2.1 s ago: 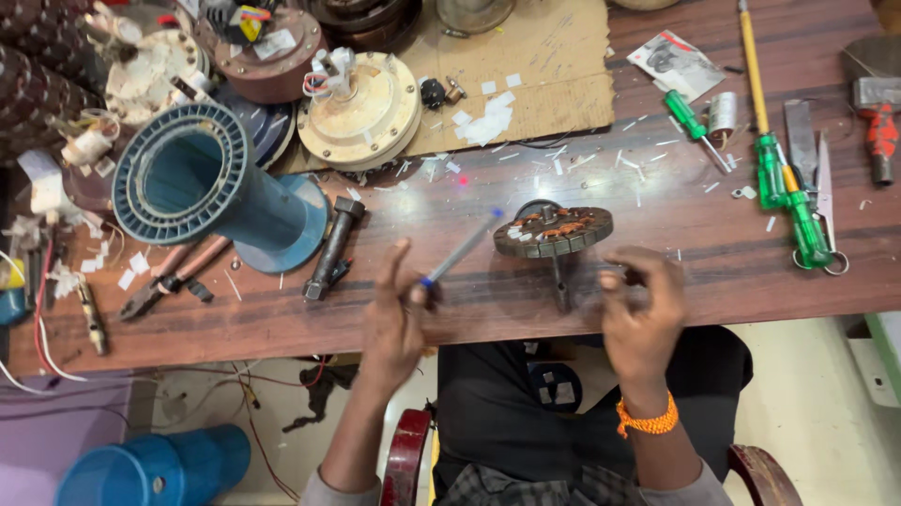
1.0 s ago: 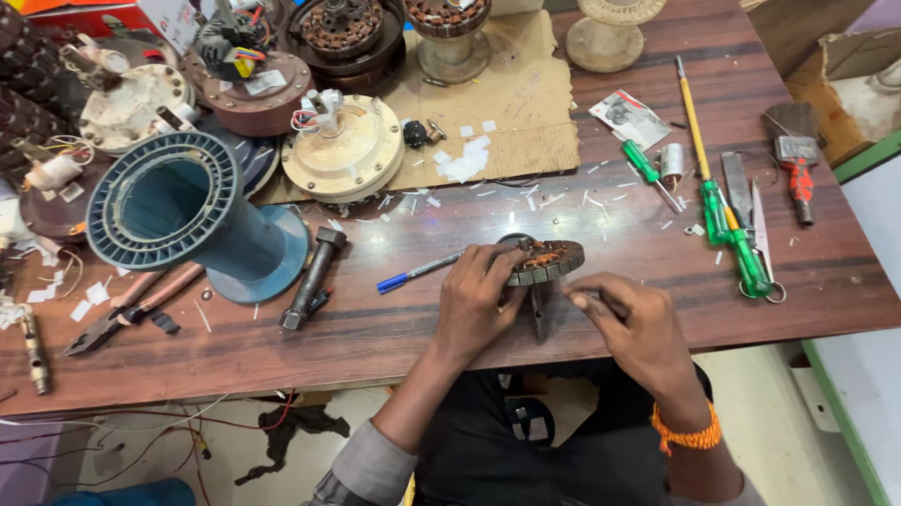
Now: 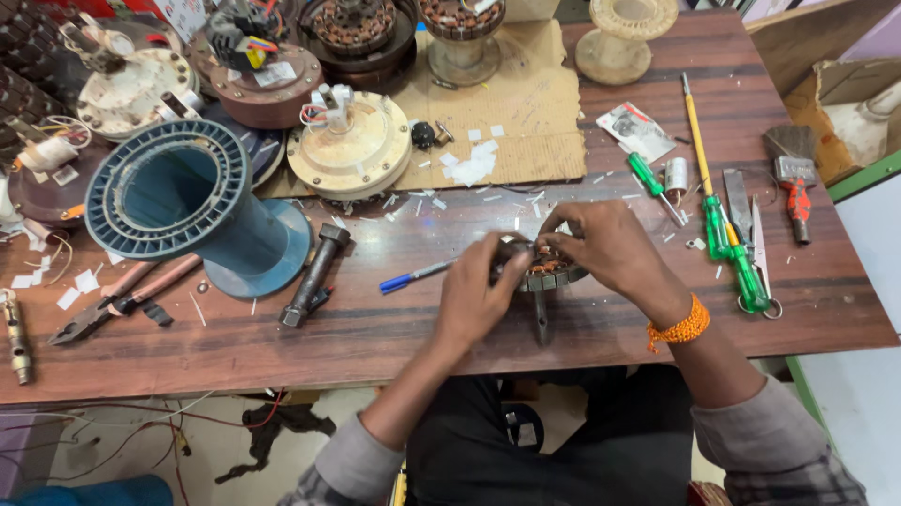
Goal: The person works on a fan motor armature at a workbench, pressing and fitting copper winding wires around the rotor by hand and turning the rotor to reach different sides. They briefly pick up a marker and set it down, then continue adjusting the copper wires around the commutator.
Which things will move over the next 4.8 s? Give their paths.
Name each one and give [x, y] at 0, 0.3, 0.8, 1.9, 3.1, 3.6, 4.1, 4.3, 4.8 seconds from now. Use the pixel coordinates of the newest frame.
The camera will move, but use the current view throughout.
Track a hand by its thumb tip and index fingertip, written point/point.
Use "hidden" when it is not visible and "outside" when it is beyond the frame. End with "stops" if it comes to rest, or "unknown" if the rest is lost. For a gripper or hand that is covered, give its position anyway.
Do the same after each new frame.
copper-wound fan motor armature: [541, 268] [537, 269] [544, 271] [553, 282] [547, 273] stops
left hand: [532, 254]/[518, 243] [546, 258]/[543, 247] [526, 285]/[539, 261] [548, 307]/[546, 271] [525, 275]/[539, 237] [542, 310]/[547, 264] [524, 309]/[541, 267] [527, 306]/[532, 265] [518, 266]/[526, 244]
right hand: [544, 240]/[548, 230] [545, 250]/[556, 240] [534, 327]/[538, 316] [583, 276]/[585, 268] [535, 311]/[553, 304] [554, 322]/[555, 315] [597, 305]/[593, 293] [571, 280]/[574, 271] [548, 237]/[556, 227]

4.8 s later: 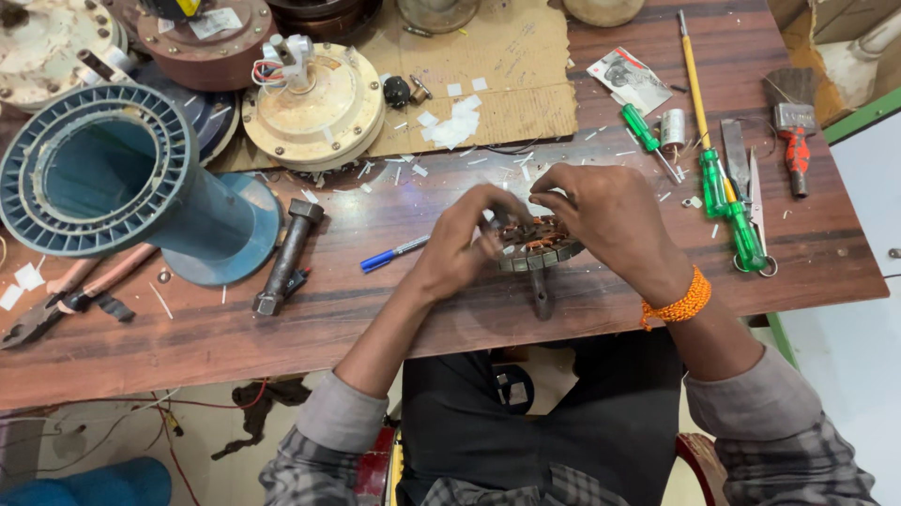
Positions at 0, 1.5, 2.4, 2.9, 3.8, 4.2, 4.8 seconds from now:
left hand: [508, 235]/[515, 210] [532, 285]/[542, 215] [515, 299]/[527, 249] [511, 302]/[537, 232] [524, 281]/[537, 235] [520, 271]/[531, 233] [504, 218]/[496, 161]
right hand: [537, 201]/[546, 190] [575, 291]/[575, 278] [560, 311]/[560, 302] [548, 320]/[546, 312] [589, 290]/[590, 279] [573, 210]/[573, 197] [540, 208]/[554, 199]

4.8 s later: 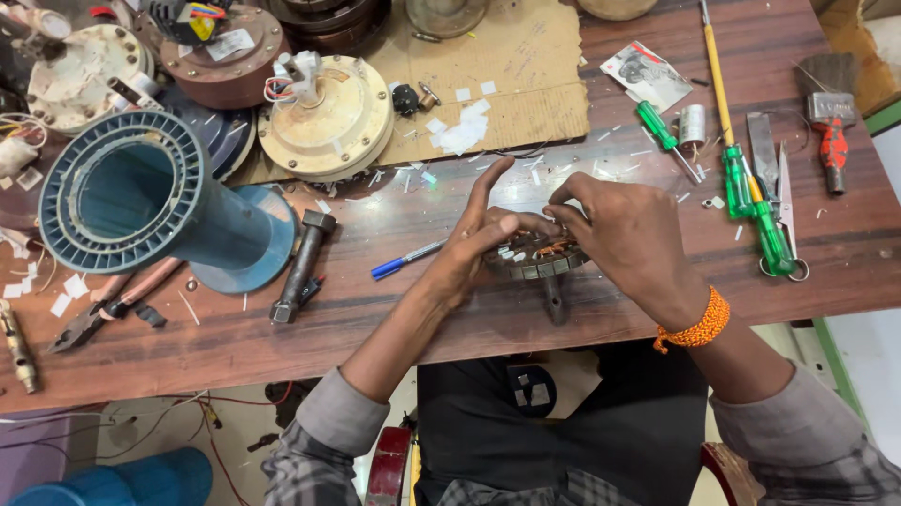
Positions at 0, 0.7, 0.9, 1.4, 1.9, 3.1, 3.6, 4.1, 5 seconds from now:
left hand: [513, 223]/[508, 164] [524, 248]/[531, 175] [540, 289]/[542, 211] [540, 275]/[546, 237] [541, 276]/[539, 239] [538, 243]/[524, 176] [526, 277]/[536, 239] [516, 276]/[530, 245] [518, 288]/[532, 243]
right hand: [551, 211]/[566, 203] [541, 297]/[557, 293] [561, 293]/[565, 289] [590, 255]/[590, 246] [582, 254]/[584, 245] [545, 228]/[567, 221] [537, 302]/[551, 297] [579, 297]/[580, 283] [602, 308]/[602, 299]

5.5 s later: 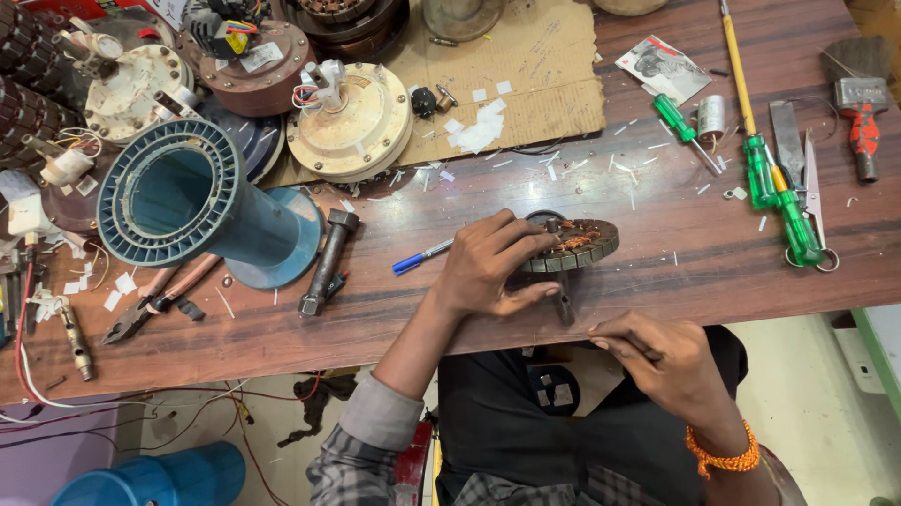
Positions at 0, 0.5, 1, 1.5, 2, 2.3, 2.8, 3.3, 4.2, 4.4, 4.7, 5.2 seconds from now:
left hand: [557, 287]/[550, 237] [563, 288]/[557, 237] [577, 298]/[574, 239] [556, 290]/[572, 241] [559, 290]/[559, 248] [549, 227]/[523, 165] [555, 249]/[552, 166] [554, 251]/[570, 199] [557, 284]/[571, 241] [558, 281]/[572, 241] [559, 281]/[566, 237] [558, 280]/[551, 249]
right hand: [601, 344]/[602, 334] [636, 333]/[633, 324] [605, 354]/[602, 341] [632, 283]/[636, 277] [591, 201]/[594, 189] [573, 199]/[580, 191] [575, 273]/[588, 259] [562, 287]/[579, 282] [630, 289]/[631, 280] [600, 256]/[601, 246] [609, 261]/[612, 250] [578, 212]/[590, 202]

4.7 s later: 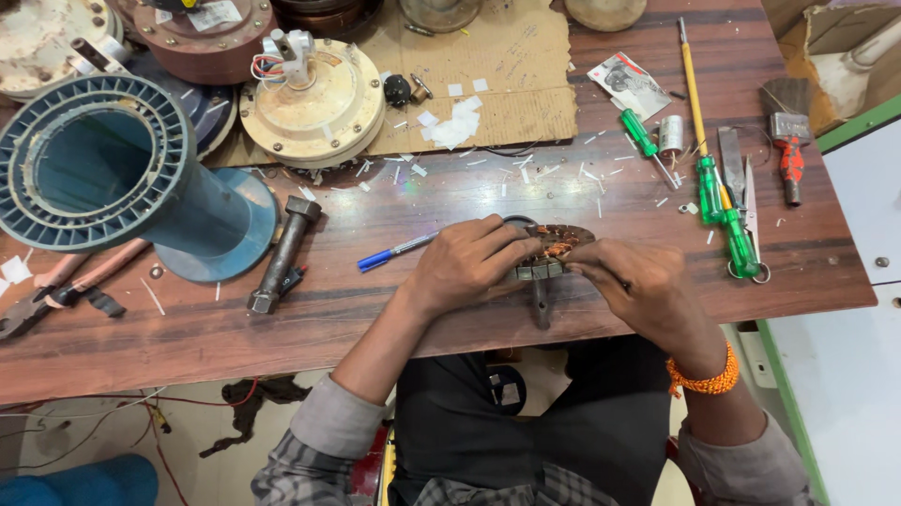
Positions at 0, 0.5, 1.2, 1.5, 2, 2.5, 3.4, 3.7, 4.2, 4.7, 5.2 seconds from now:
left hand: [524, 284]/[536, 240] [523, 283]/[519, 252] [547, 237]/[539, 142] [528, 248]/[554, 172] [527, 284]/[544, 241] [523, 281]/[534, 250] [528, 257]/[537, 166] [520, 251]/[540, 217] [532, 277]/[539, 240] [541, 287]/[526, 240] [534, 248]/[524, 156]
right hand: [575, 266]/[579, 256] [548, 216]/[560, 207] [551, 215]/[567, 208] [536, 281]/[550, 270] [570, 299]/[572, 289] [567, 245]/[566, 236] [541, 286]/[553, 275] [533, 302]/[542, 297] [601, 284]/[604, 274] [559, 215]/[559, 205] [545, 241]/[561, 232]

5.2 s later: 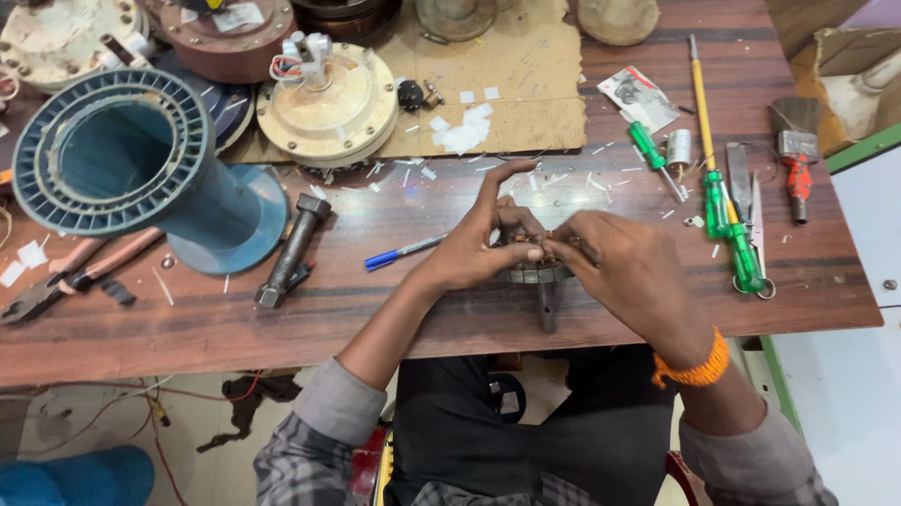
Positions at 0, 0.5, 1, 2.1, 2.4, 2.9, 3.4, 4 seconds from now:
left hand: [539, 255]/[532, 164] [534, 298]/[555, 235] [529, 280]/[537, 243] [533, 250]/[548, 201] [542, 297]/[559, 241] [533, 284]/[548, 243] [538, 285]/[551, 245] [551, 232]/[520, 164]
right hand: [550, 248]/[566, 239] [549, 318]/[544, 301] [594, 277]/[594, 267] [534, 300]/[552, 290] [549, 318]/[552, 307] [582, 266]/[583, 256] [585, 225]/[587, 221] [551, 211]/[565, 203]

